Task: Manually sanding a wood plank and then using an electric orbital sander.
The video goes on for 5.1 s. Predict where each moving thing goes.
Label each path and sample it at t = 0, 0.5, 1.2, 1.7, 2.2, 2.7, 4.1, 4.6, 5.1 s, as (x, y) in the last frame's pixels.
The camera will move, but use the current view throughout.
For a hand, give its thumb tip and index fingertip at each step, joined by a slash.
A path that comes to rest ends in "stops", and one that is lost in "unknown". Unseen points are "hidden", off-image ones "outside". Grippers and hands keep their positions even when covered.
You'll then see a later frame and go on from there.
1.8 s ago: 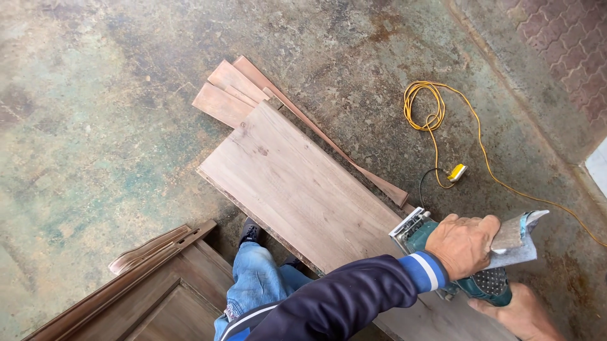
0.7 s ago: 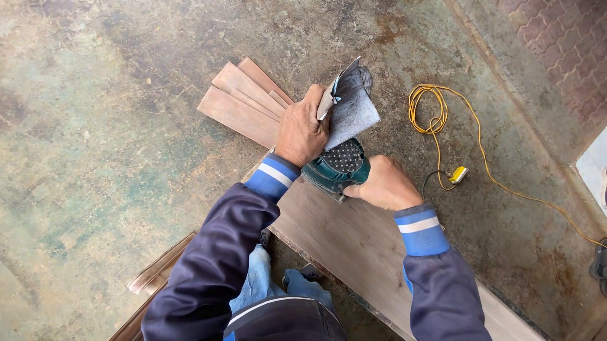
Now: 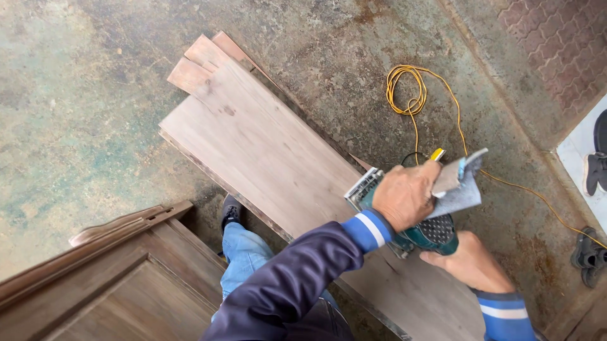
teal electric sander: (408, 220) (468, 287) (356, 214) (241, 130) (286, 187) (362, 257) (306, 280) (365, 302) (325, 270)
folded gray sandpaper sheets: (457, 186) (537, 277) (382, 171) (242, 59) (301, 128) (387, 233) (344, 252) (442, 306) (336, 241)
left hand: (431, 193)/(431, 180) (510, 281)/(510, 270) (361, 179)/(364, 160) (227, 61)/(219, 51) (282, 135)/(278, 120) (369, 240)/(364, 227) (328, 266)/(322, 247) (413, 320)/(410, 309) (319, 250)/(315, 236)
right hand: (422, 257)/(431, 247) (484, 329)/(492, 319) (372, 245)/(383, 234) (264, 162)/(279, 149) (308, 218)/(320, 197) (386, 291)/(395, 260) unknown

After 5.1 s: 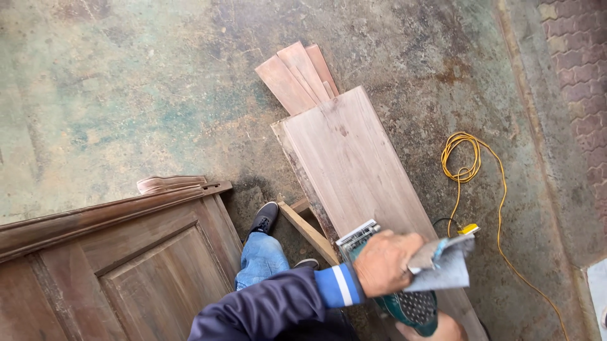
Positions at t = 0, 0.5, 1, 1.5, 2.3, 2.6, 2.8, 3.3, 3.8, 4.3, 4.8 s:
teal electric sander: (394, 286) (336, 147) (355, 177) (378, 225) (414, 195) (451, 263) (450, 256) (401, 132) (424, 176) (502, 332) outside
folded gray sandpaper sheets: (440, 264) (359, 85) (383, 119) (418, 188) (468, 150) (516, 241) (516, 231) (445, 74) (470, 123) (569, 311) outside
left hand: (416, 266)/(418, 252) (342, 84)/(339, 76) (365, 117)/(364, 107) (395, 191)/(397, 177) (443, 151)/(447, 139) (488, 240)/(491, 227) (489, 232)/(493, 218) (427, 68)/(424, 62) (457, 114)/(448, 109) (540, 305)/(549, 295) outside
right hand: (397, 319)/(409, 303) (344, 184)/(356, 174) (362, 214)/(374, 207) (385, 265)/(397, 254) (419, 237)/(431, 232) (452, 307)/(465, 305) (451, 299)/(463, 297) (401, 170)/(415, 163) (420, 215)/(431, 205) outside outside

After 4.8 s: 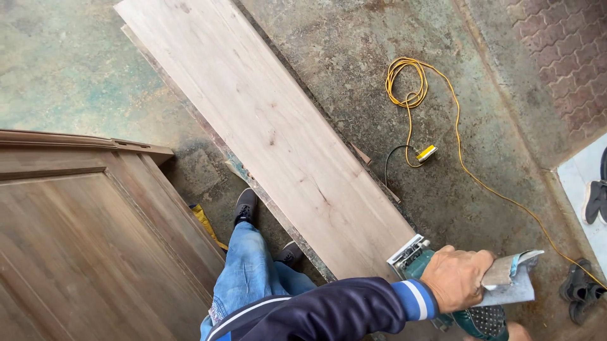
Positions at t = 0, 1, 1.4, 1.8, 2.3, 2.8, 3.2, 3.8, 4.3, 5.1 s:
teal electric sander: (451, 294) (280, 106) (289, 123) (310, 153) (332, 191) (359, 239) (411, 307) (424, 305) (405, 285) (381, 257)
folded gray sandpaper sheets: (509, 278) (292, 27) (306, 50) (332, 85) (358, 132) (386, 188) (448, 283) (466, 282) (440, 255) (415, 224)
left hand: (484, 284)/(483, 268) (273, 30)/(265, 22) (285, 49)/(278, 42) (310, 85)/(308, 77) (338, 132)/(334, 123) (369, 182)/(363, 178) (432, 276)/(428, 269) (441, 279)/(449, 263) (417, 253)/(426, 239) (394, 225)/(399, 209)
right hand: (466, 333)/(472, 315) (293, 142)/(309, 130) (301, 158)/(316, 147) (322, 187)/(336, 175) (343, 224)/(356, 211) (369, 271)/(380, 256) (418, 336)/(428, 321) (431, 335)/(440, 322) (413, 315)/(423, 303) (393, 289)/(403, 277)

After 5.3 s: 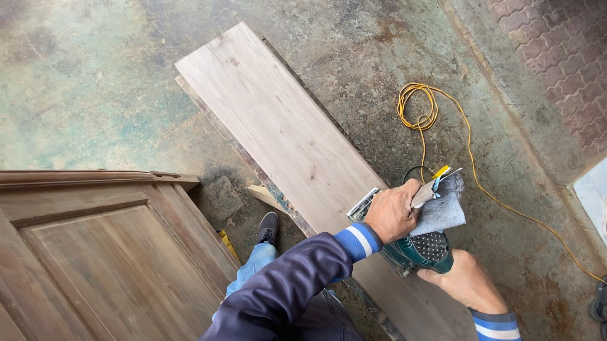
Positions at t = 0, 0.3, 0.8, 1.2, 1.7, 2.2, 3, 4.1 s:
teal electric sander: (406, 239) (395, 224) (373, 200) (361, 191) (349, 169) (322, 125) (258, 53) (273, 122)
folded gray sandpaper sheets: (438, 203) (426, 185) (396, 154) (386, 147) (373, 123) (341, 76) (269, 1) (267, 80)
left hand: (417, 206)/(421, 191) (405, 187)/(410, 173) (377, 156)/(380, 142) (368, 146)/(371, 135) (355, 123)/(358, 112) (325, 77)/(325, 65) outside (259, 76)/(257, 86)
right hand: (419, 273)/(428, 262) (409, 256)/(420, 246) (385, 232)/(398, 225) (373, 223)/(387, 213) (361, 203)/(375, 192) (334, 159)/(347, 148) (270, 91)/(288, 87) (300, 176)/(307, 171)

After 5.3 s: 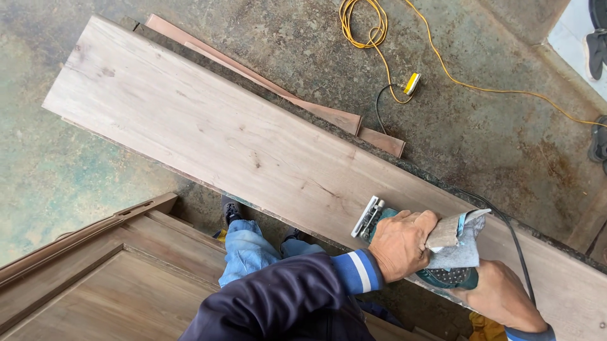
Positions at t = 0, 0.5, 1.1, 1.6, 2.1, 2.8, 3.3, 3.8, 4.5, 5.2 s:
teal electric sander: (422, 254) (396, 234) (354, 215) (334, 211) (301, 196) (238, 174) (187, 147) (141, 124) (17, 118) (390, 270)
folded gray sandpaper sheets: (456, 241) (421, 219) (373, 194) (345, 187) (305, 166) (229, 136) (166, 103) (108, 73) outside (403, 242)
left hand: (427, 246)/(431, 226) (395, 225)/(401, 205) (350, 201)/(351, 184) (322, 195)/(323, 176) (284, 175)/(283, 155) (212, 141)/(207, 123) (152, 111)/(145, 92) (91, 71)/(88, 69) outside (385, 234)/(382, 240)
right hand: (445, 289)/(456, 274) (423, 270)/(433, 248) (383, 246)/(393, 227) (366, 239)/(376, 220) (331, 222)/(344, 202) (269, 202)/(280, 178) (222, 177)/(239, 160) (184, 157)/(203, 141) (105, 143)/(113, 135) (414, 307)/(424, 284)

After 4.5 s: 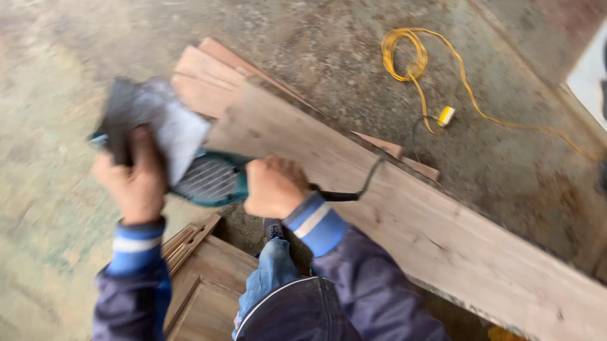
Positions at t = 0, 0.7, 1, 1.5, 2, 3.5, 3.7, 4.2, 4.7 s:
teal electric sander: (194, 175) (528, 324) outside (555, 334) (529, 315) (434, 274) (419, 266) (367, 236) (306, 197)
folded gray sandpaper sheets: (154, 125) (566, 305) outside outside (591, 317) (458, 253) (442, 242) (372, 200) (299, 154)
left hand: (141, 130)/(149, 141) (548, 296)/(538, 300) outside/(604, 333) outside/(597, 329) (554, 319)/(564, 300) (435, 258)/(434, 242) (418, 247)/(416, 233) (354, 206)/(350, 192) (283, 158)/(279, 144)
right hand: (259, 196)/(261, 186) outside/(546, 334) outside outside outside/(555, 327) (457, 300)/(466, 281) (443, 291)/(452, 272) (393, 262)/(402, 242) (337, 222)/(347, 205)

